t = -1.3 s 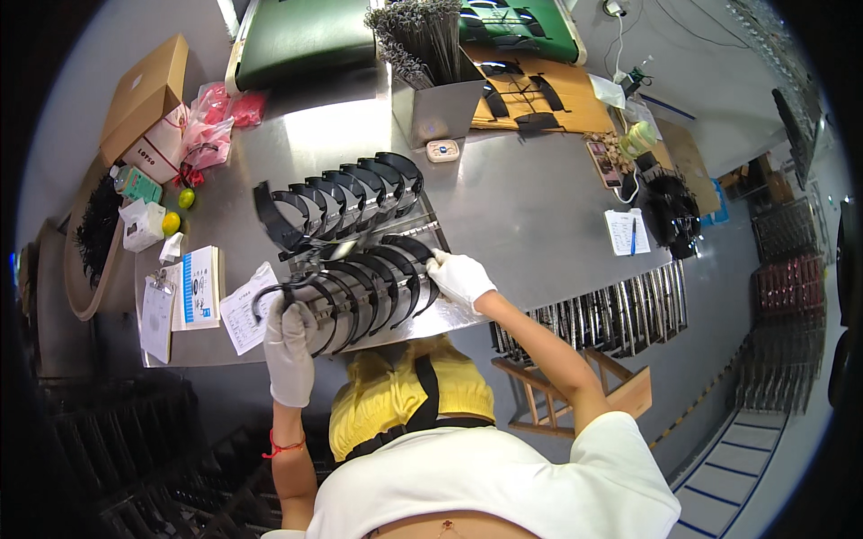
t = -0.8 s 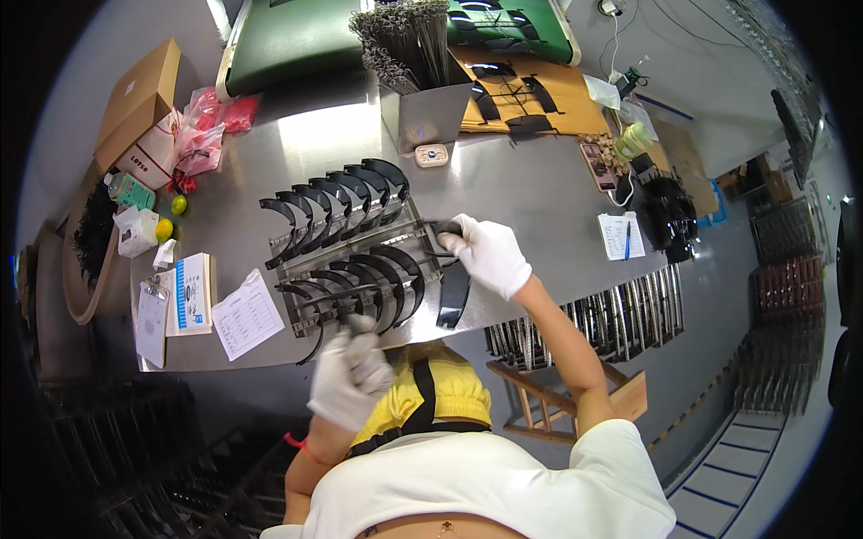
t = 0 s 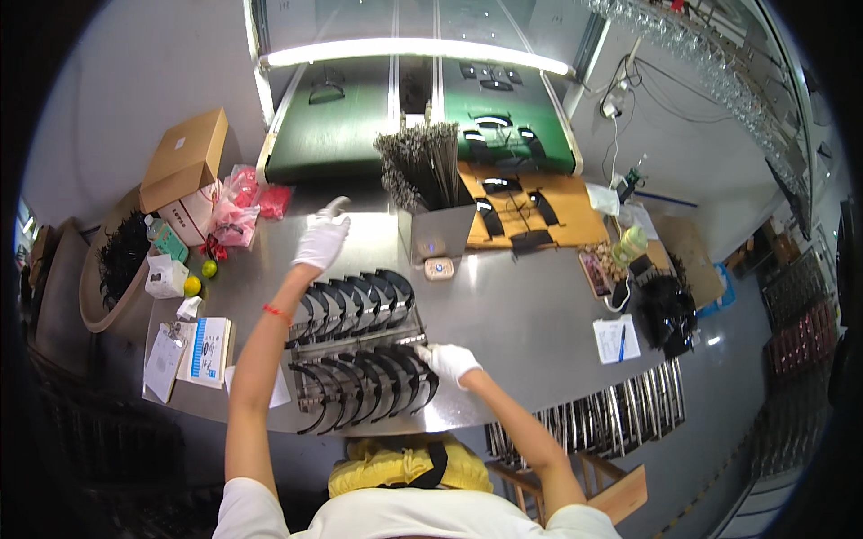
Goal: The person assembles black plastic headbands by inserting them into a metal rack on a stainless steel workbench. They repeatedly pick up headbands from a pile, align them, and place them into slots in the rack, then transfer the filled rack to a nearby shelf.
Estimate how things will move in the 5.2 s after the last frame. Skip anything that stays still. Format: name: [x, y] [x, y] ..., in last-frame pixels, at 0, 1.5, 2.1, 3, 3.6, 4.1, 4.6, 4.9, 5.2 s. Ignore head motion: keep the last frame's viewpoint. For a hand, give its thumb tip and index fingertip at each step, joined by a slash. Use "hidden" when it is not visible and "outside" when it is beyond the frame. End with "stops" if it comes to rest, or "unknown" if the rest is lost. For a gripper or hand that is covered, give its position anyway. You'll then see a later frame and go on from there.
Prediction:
metal rack loaded with curved black lenses: [357, 348] [320, 360] [323, 367] [342, 356] [352, 350] [362, 351] [368, 350] stops
thin metal rod: [345, 205] [265, 398] [287, 401] [297, 401] [314, 403] [317, 409] [321, 409] hidden hidden
left hand: [345, 223]/[340, 205] [221, 385]/[231, 387] [255, 397]/[264, 396] [287, 395]/[292, 401] [291, 398]/[301, 404] [287, 397]/[292, 401] [295, 409]/[290, 396] [322, 414]/[313, 399] [321, 404]/[311, 402]
right hand: [420, 351]/[427, 354] [342, 382]/[324, 364] [341, 382]/[319, 364] [332, 386]/[313, 366] [345, 388]/[323, 368] [395, 368]/[376, 346] [395, 373]/[377, 340] [393, 369]/[378, 341] [407, 354]/[400, 335]

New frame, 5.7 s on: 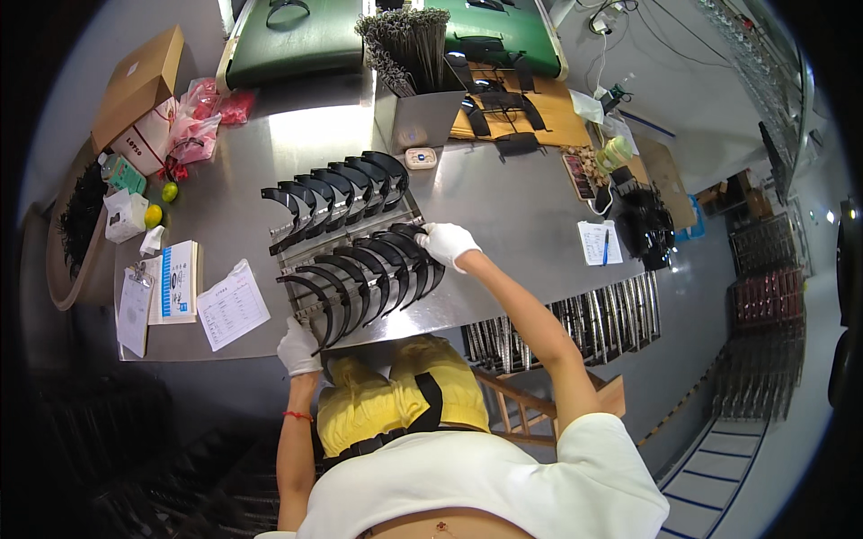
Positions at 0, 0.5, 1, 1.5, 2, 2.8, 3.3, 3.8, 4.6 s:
metal rack loaded with curved black lenses: [353, 247] [348, 241] [336, 274] [185, 410] [104, 419] [155, 499] hidden hidden hidden
small metal rack: hidden hidden hidden hidden hidden hidden hidden [88, 268] [334, 262]
left hand: [305, 318]/[295, 326] [369, 318]/[376, 298] [369, 315]/[365, 298] [179, 425]/[193, 428] [87, 414]/[99, 425] [156, 521]/[159, 525] unknown
right hand: [422, 239]/[425, 237] [435, 261]/[438, 249] [436, 340]/[454, 330] [415, 373]/[420, 359] [347, 389]/[339, 388] [245, 396]/[246, 383] [291, 362]/[284, 361] [288, 364]/[286, 363] [487, 229]/[482, 224]

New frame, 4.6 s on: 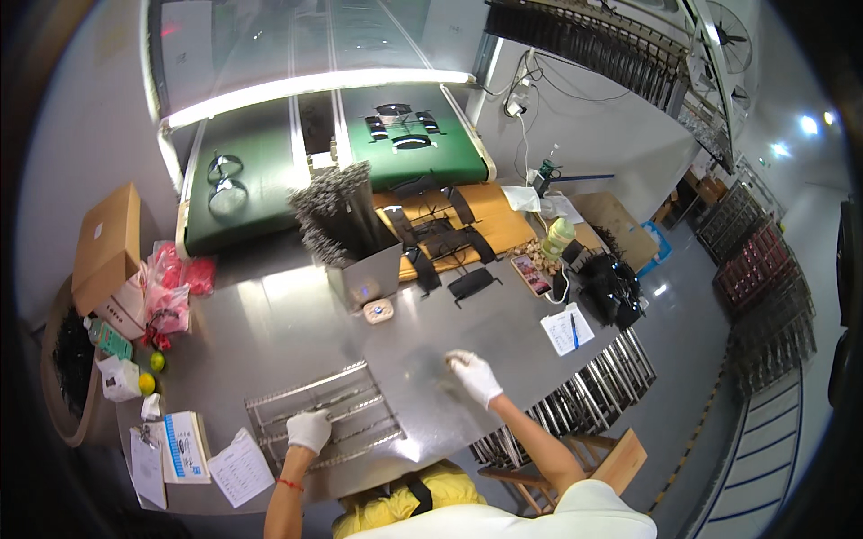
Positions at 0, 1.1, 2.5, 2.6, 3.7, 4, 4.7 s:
wooden stool: [593, 472] [627, 461] [608, 459] stops
long slotted metal rack: hidden hidden [530, 456] [578, 454] [488, 363] [492, 355] [501, 352]
black cross-shaped plastic sprue: [427, 216] [427, 216] [427, 216] [427, 216] [427, 216] [427, 219] [431, 326]
curved black lens: hidden hidden hidden hidden [461, 203] [453, 201] [459, 304]
curved black lens: hidden hidden hidden hidden [414, 189] [414, 189] [368, 283]
curved black lens: hidden hidden hidden hidden [395, 226] [395, 226] [373, 355]
curved black lens: hidden hidden hidden hidden [444, 249] [444, 249] [465, 417]
left hand: [326, 420]/[326, 423] [466, 409]/[472, 395] [529, 428]/[522, 423] [559, 441]/[561, 433] [480, 381]/[474, 379] [477, 377]/[482, 366] [463, 320]/[430, 291]
right hand: [452, 364]/[447, 359] [598, 467]/[593, 469] [532, 472]/[534, 474] [562, 479]/[566, 485] [471, 227]/[478, 206] [452, 221]/[463, 195] [475, 335]/[462, 310]

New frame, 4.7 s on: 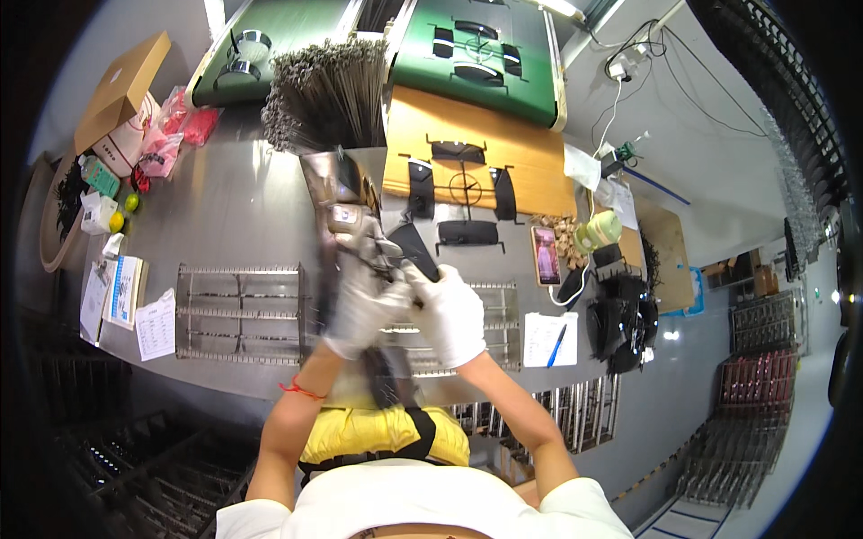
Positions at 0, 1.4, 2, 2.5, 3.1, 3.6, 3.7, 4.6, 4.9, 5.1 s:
black cross-shaped plastic sprue: [367, 263] [322, 322] [237, 347] [285, 392] [145, 313] [232, 345] [244, 338] [694, 211] hidden hidden
curved black lens: [353, 182] [364, 242] [392, 300] [389, 310] [383, 325] [383, 325] [383, 325] hidden hidden hidden
curved black lens: [324, 263] [240, 257] [221, 262] [344, 311] [393, 313] [392, 325] [392, 325] hidden hidden hidden
curved black lens: [387, 375] [250, 363] [154, 390] [205, 381] [243, 363] [414, 298] [403, 307] hidden hidden hidden
left hand: [402, 275]/[377, 220] [285, 295]/[334, 286] [200, 320]/[271, 312] [274, 385]/[295, 363] [151, 309]/[147, 269] [255, 364]/[231, 320] [247, 365]/[225, 341] [405, 324]/[386, 268] [365, 322]/[334, 271] [323, 318]/[298, 287]
right hand: [421, 297]/[419, 261] [381, 292]/[379, 260] [396, 340]/[396, 324] [390, 336]/[375, 303] [373, 328]/[399, 298] [410, 344]/[409, 331] [406, 356]/[409, 351] [659, 246]/[636, 236] [495, 205]/[518, 185] [492, 207]/[514, 189]

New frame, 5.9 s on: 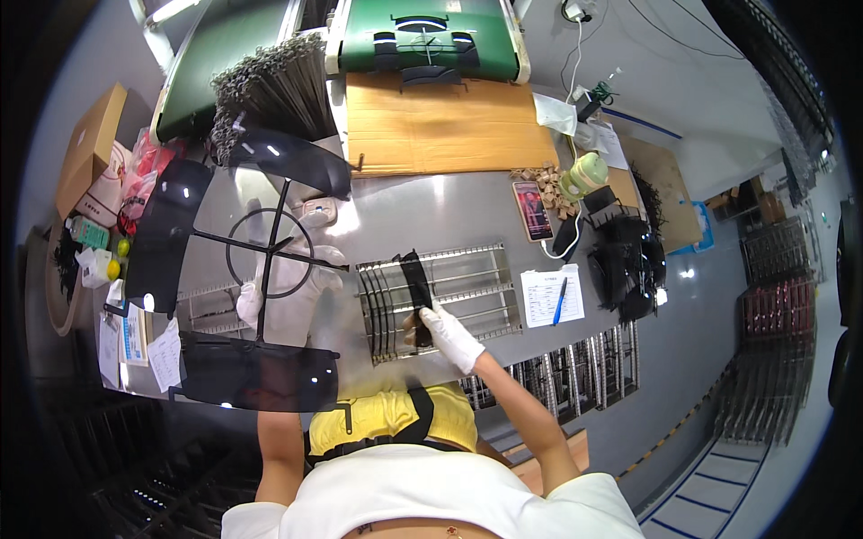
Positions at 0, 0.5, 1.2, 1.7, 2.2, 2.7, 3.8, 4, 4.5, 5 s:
black cross-shaped plastic sprue: [270, 251] [269, 297] [172, 366] [325, 385] [209, 353] [242, 342] [468, 312] [687, 171] hidden hidden
black cross-shaped plastic sprue: [426, 47] [426, 47] [426, 47] [426, 47] [426, 47] [426, 47] [426, 47] [426, 47] [425, 76] [441, 139]
curved black lens: [417, 290] [395, 312] hidden hidden hidden hidden hidden hidden hidden hidden
curved black lens: [290, 159] [305, 230] [415, 289] hidden hidden hidden hidden hidden hidden hidden
curved black lens: [166, 232] [188, 257] [173, 300] [346, 284] [415, 284] hidden hidden hidden hidden hidden
curved black lens: [256, 373] [237, 393] [136, 452] [222, 339] [173, 394] [331, 306] hidden hidden hidden hidden
curved black lens: hidden hidden hidden hidden [467, 68] [467, 68] [467, 68] [467, 68] [466, 68] [478, 162]
curved black lens: hidden hidden hidden hidden [422, 36] [422, 36] [422, 36] [422, 36] [422, 38] [396, 77]
curved black lens: hidden hidden hidden hidden [382, 69] [382, 69] [382, 69] [382, 69] [384, 75] [416, 156]
curved black lens: hidden hidden hidden hidden [428, 104] [428, 104] [428, 104] [428, 104] [430, 112] [480, 238]
left hand: [250, 290]/[263, 203] [242, 321]/[261, 249] [154, 363]/[188, 307] [291, 332]/[355, 344] [203, 362]/[218, 330] [279, 323]/[201, 302] [418, 340]/[390, 283] [393, 316]/[356, 254] [317, 321]/[277, 295] [391, 246]/[357, 205]
right hand: [421, 307]/[411, 298] [388, 315]/[403, 263] [416, 319]/[423, 284] [380, 329]/[373, 257] [419, 306]/[422, 269] [377, 312]/[381, 258] [504, 295]/[492, 295] [661, 196]/[639, 185] [453, 96]/[479, 70] [458, 182]/[458, 155]

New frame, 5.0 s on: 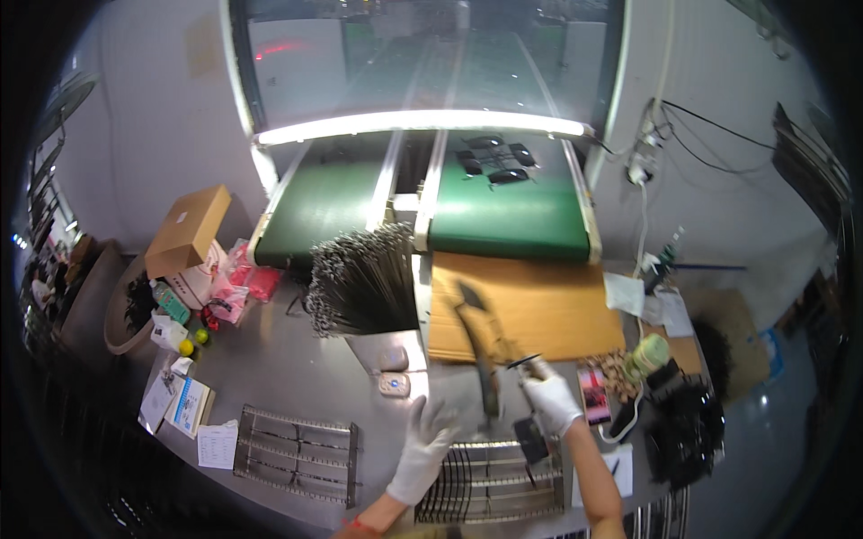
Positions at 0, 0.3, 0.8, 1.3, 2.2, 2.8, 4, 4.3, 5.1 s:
black cross-shaped plastic sprue: [506, 357] [437, 429] [341, 442] [401, 487] [374, 516] [257, 442] [456, 497] hidden hidden
curved black lens: [537, 377] [499, 436] [479, 471] hidden hidden hidden hidden hidden hidden
curved black lens: [472, 296] [443, 369] [379, 394] [435, 472] hidden hidden hidden hidden hidden
curved black lens: [483, 371] [365, 379] [260, 398] [339, 434] [459, 482] [485, 474] hidden hidden hidden
curved black lens: [531, 439] [404, 489] [298, 512] [331, 486] [292, 501] [353, 503] hidden hidden hidden
left hand: [451, 438]/[428, 399] [449, 428]/[448, 399] [317, 454]/[340, 409] [379, 474]/[407, 476] [364, 520]/[399, 525] [300, 458]/[261, 425] [461, 509]/[441, 492] [476, 515]/[472, 467] [461, 503]/[460, 462]
right hand: [523, 379]/[526, 353] [495, 452]/[497, 429] [473, 485]/[480, 468] [468, 476]/[454, 450] [479, 485]/[470, 461] [468, 483]/[492, 456] [488, 505]/[476, 504] [728, 430]/[709, 432] [697, 468]/[703, 477]

